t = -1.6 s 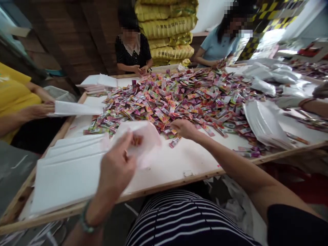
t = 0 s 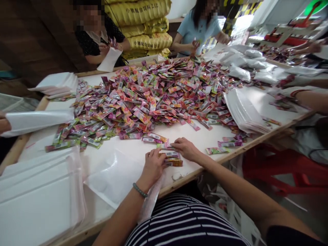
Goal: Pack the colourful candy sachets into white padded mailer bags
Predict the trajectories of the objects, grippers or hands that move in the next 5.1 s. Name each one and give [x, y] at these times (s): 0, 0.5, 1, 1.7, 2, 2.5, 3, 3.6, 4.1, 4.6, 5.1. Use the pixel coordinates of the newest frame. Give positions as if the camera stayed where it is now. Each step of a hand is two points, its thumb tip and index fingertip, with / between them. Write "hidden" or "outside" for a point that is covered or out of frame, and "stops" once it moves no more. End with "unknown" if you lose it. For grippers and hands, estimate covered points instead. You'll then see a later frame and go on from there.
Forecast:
white padded mailer bag: [118, 181] [118, 181] [118, 181] [118, 181] [118, 181] [118, 181] [118, 181] [125, 189] [124, 188] [131, 172] [138, 162]
bunch of colourful candy sachets: [172, 158] [174, 162] [174, 161] [173, 156] [175, 158] [176, 160] [170, 156] [166, 158] [171, 155] [172, 168] [163, 166]
left hand: [167, 164]/[167, 157] [171, 167]/[171, 155] [168, 166]/[170, 155] [165, 164]/[169, 154] [165, 164]/[171, 155] [168, 167]/[172, 156] [171, 165]/[166, 144] [139, 209]/[148, 203] [127, 217]/[138, 209] [132, 191]/[140, 181] [152, 180]/[156, 157]
right hand: [175, 148]/[171, 146] [159, 142]/[159, 138] [171, 148]/[166, 147] [201, 124]/[196, 123] [194, 134]/[190, 132] [205, 123]/[206, 121] [167, 168]/[164, 149] [174, 163]/[165, 154] [176, 160]/[169, 149] [177, 178]/[162, 165] [161, 167]/[156, 166]

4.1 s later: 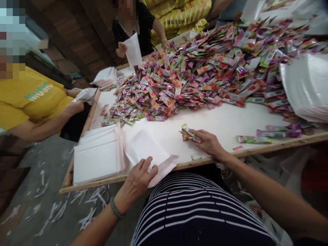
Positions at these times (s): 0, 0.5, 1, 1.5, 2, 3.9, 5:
white padded mailer bag: [148, 154] [153, 144] [159, 137] [166, 125] [171, 107] [193, 148] [195, 153]
bunch of colourful candy sachets: [190, 135] [188, 143] [178, 137] [162, 127] hidden hidden hidden
left hand: [148, 171]/[157, 169] [153, 155]/[159, 150] [169, 152]/[174, 134] [163, 137]/[158, 113] [167, 127]/[144, 106] [181, 125]/[181, 127] [186, 131]/[185, 129]
right hand: [195, 140]/[189, 130] [191, 153]/[179, 139] [178, 143]/[174, 142] [166, 129]/[154, 124] [174, 122]/[175, 114] [201, 120]/[209, 131] unknown

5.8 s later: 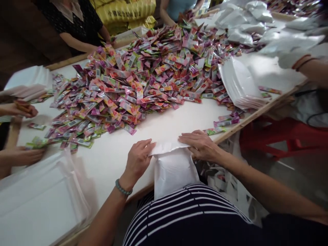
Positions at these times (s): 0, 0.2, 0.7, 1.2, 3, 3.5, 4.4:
white padded mailer bag: [173, 167] [175, 168] [173, 172] [174, 178] hidden hidden hidden
left hand: [150, 151]/[157, 144] [151, 152]/[161, 145] [158, 162]/[161, 160] [155, 166]/[156, 173] [135, 155]/[134, 153] [116, 132]/[111, 127] [128, 163]/[125, 156]
right hand: [187, 145]/[177, 143] [193, 154]/[180, 148] [181, 167]/[174, 147] [157, 177]/[152, 159] [174, 84]/[173, 90] [125, 132]/[123, 125] [137, 138]/[136, 134]

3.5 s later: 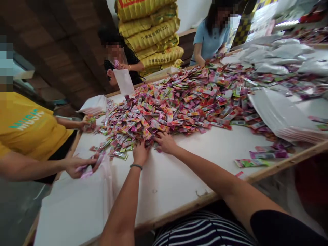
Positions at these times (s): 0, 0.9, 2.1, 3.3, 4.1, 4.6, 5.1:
small pink sachet: hidden [130, 196] [148, 186] [148, 164] [148, 169] outside hidden
left hand: [148, 146]/[143, 141] [156, 178]/[153, 170] [152, 192]/[147, 183] [146, 162]/[143, 161] [147, 169]/[144, 166] outside [16, 239]/[20, 233]
right hand: [155, 147]/[153, 140] [165, 154]/[163, 151] [166, 154]/[164, 152] [151, 167]/[152, 171] [152, 176]/[154, 178] [157, 190]/[158, 184] unknown

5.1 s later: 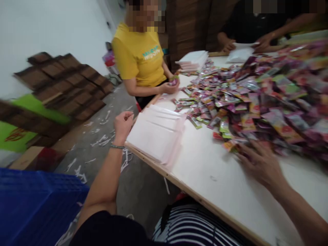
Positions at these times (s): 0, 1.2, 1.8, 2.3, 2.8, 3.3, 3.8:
bunch of purple and orange candy sachets: hidden [230, 187] [244, 202] [248, 198] [239, 194] stops
left hand: [132, 117]/[133, 116] [214, 177]/[227, 185] [237, 192]/[244, 192] [240, 191]/[252, 185] [227, 157]/[232, 153] [214, 138]/[219, 139] [221, 135]/[226, 136]

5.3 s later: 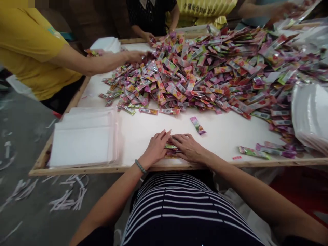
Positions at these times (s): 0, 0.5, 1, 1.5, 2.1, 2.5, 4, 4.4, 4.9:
bunch of purple and orange candy sachets: [172, 148] [169, 149] [172, 136] [174, 140] [173, 132] [157, 114] hidden hidden hidden
white padded mailer bag: [81, 146] [80, 150] [132, 138] [143, 127] [164, 137] [150, 125] [157, 140] [144, 138] [137, 145]
left hand: [168, 149]/[172, 133] [103, 153]/[101, 149] [155, 143]/[157, 143] [168, 140]/[171, 142] [163, 127]/[159, 128] [148, 111]/[143, 114] [151, 131]/[154, 130] [156, 139]/[157, 139] [171, 114]/[173, 107]
right hand: [176, 156]/[169, 141] [179, 155]/[167, 145] [176, 143]/[172, 130] [177, 141]/[172, 136] [180, 137]/[172, 124] [166, 133]/[155, 127] [179, 115]/[178, 111] [199, 97]/[194, 94] [210, 122]/[207, 121]

